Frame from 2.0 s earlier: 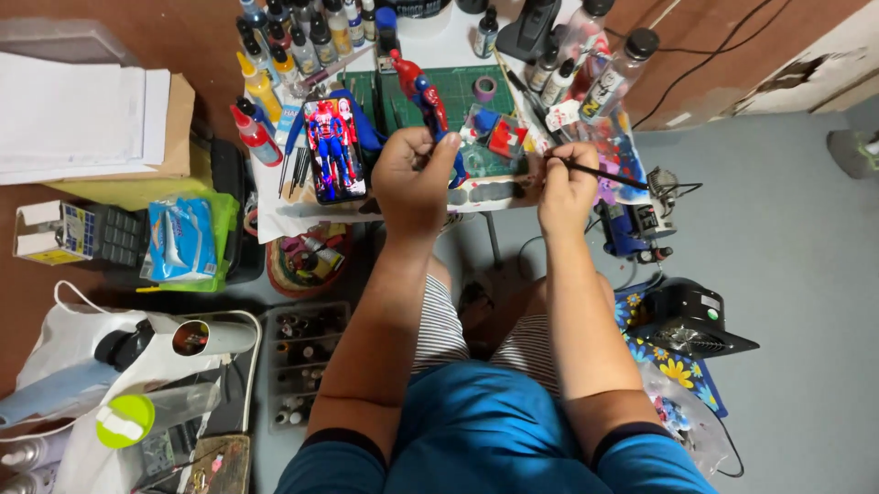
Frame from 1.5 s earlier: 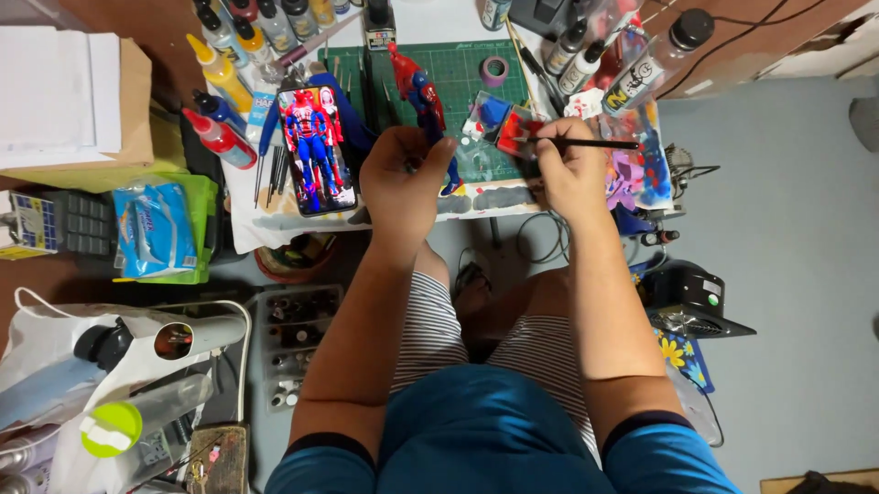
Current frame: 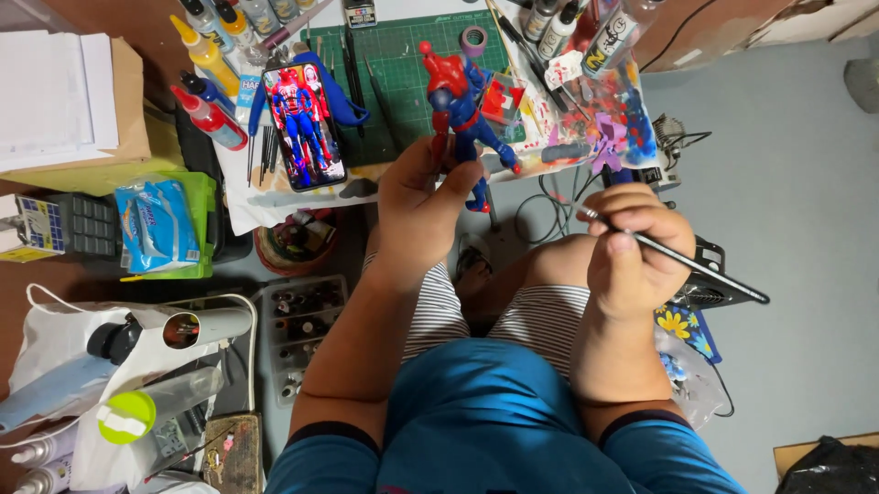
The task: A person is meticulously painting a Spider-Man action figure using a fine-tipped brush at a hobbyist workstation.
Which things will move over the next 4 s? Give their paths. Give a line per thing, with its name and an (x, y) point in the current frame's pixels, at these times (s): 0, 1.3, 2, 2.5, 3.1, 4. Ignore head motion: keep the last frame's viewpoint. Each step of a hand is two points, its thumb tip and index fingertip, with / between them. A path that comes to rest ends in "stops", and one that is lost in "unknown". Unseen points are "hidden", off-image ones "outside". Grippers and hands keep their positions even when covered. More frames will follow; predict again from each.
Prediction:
red and blue Spider-Man action figure: (460, 118) (451, 150) (456, 147) (461, 147) (464, 173) (465, 180)
black fine-tipped paintbrush: (665, 250) (672, 293) (664, 277) (661, 266) (663, 269) (666, 279)
left hand: (476, 165)/(470, 160) (457, 174)/(482, 173) (458, 173)/(479, 169) (465, 179)/(484, 182) (463, 194)/(481, 199) (469, 201)/(484, 206)
right hand: (614, 233)/(620, 223) (618, 274)/(622, 268) (609, 258)/(616, 254) (613, 250)/(623, 246) (620, 255)/(629, 251) (615, 259)/(625, 257)

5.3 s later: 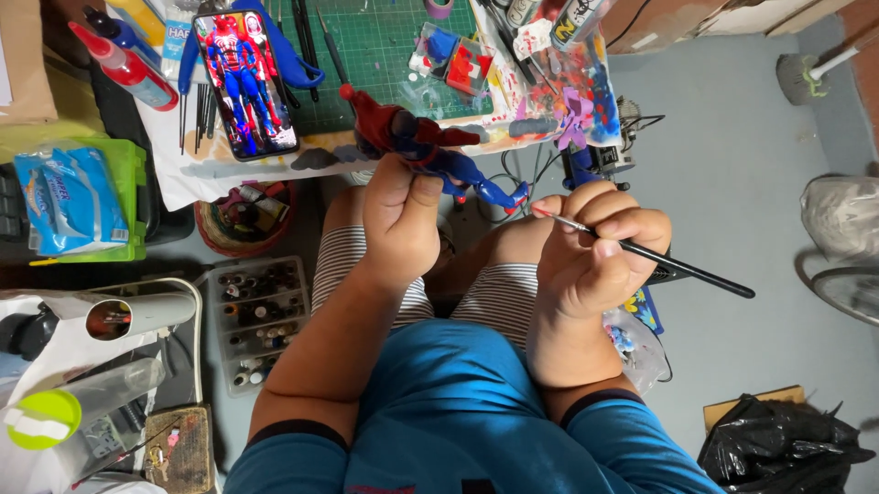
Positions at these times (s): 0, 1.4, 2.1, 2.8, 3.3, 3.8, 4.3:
right hand: (600, 240)/(610, 238) (580, 238)/(589, 236) (585, 233)/(595, 233) (586, 235)/(594, 233) (588, 237)/(597, 235) (588, 236)/(597, 234) (596, 237)/(602, 235)

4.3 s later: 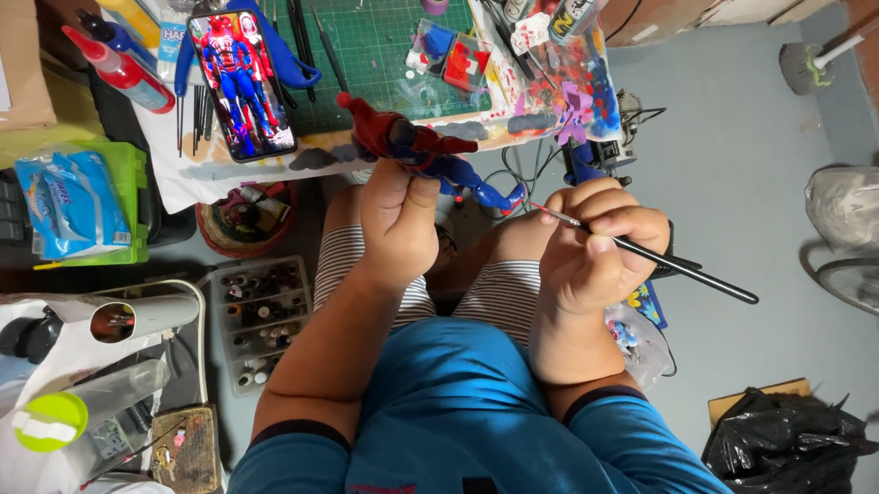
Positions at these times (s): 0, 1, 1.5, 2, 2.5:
red and blue Spider-Man action figure: (420, 154) (341, 96) (323, 88) (329, 85) (339, 62)
black fine-tipped paintbrush: (644, 252) (557, 84) (522, 64) (546, 70) (568, 149)
left hand: (429, 172)/(442, 169) (370, 139)/(369, 139) (360, 132)/(348, 127) (360, 129)/(340, 139) (373, 89)/(349, 138)
right hand: (595, 234)/(601, 232) (516, 82)/(516, 75) (489, 67)/(487, 58) (510, 69)/(508, 66) (531, 134)/(534, 127)

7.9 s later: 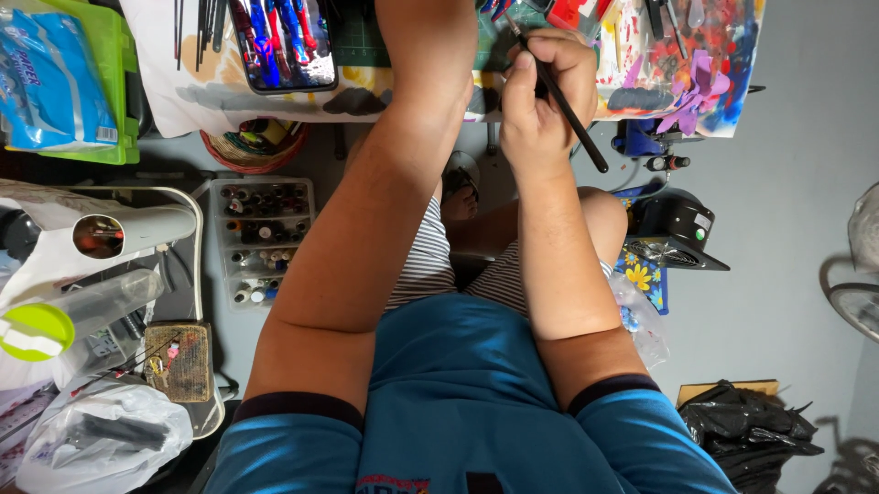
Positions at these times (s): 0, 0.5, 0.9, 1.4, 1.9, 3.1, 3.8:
black fine-tipped paintbrush: (556, 93) (556, 94) (561, 91) (676, 82) (650, 52) (635, 101) (598, 104)
right hand: (528, 56)/(533, 54) (527, 59)/(533, 57) (537, 60)/(538, 60) (641, 39)/(642, 39) (610, 29)/(606, 29) (603, 69)/(605, 70) (565, 66)/(565, 67)

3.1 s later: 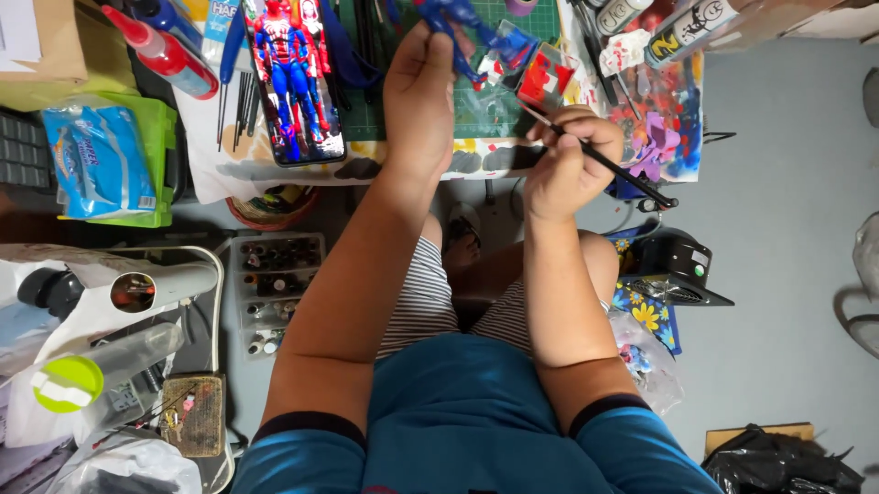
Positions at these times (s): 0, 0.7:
red and blue Spider-Man action figure: (453, 19) (450, 47)
black fine-tipped paintbrush: (599, 156) (565, 161)
left hand: (441, 41)/(458, 32) (452, 45)/(432, 72)
right hand: (568, 133)/(571, 133) (534, 133)/(535, 133)

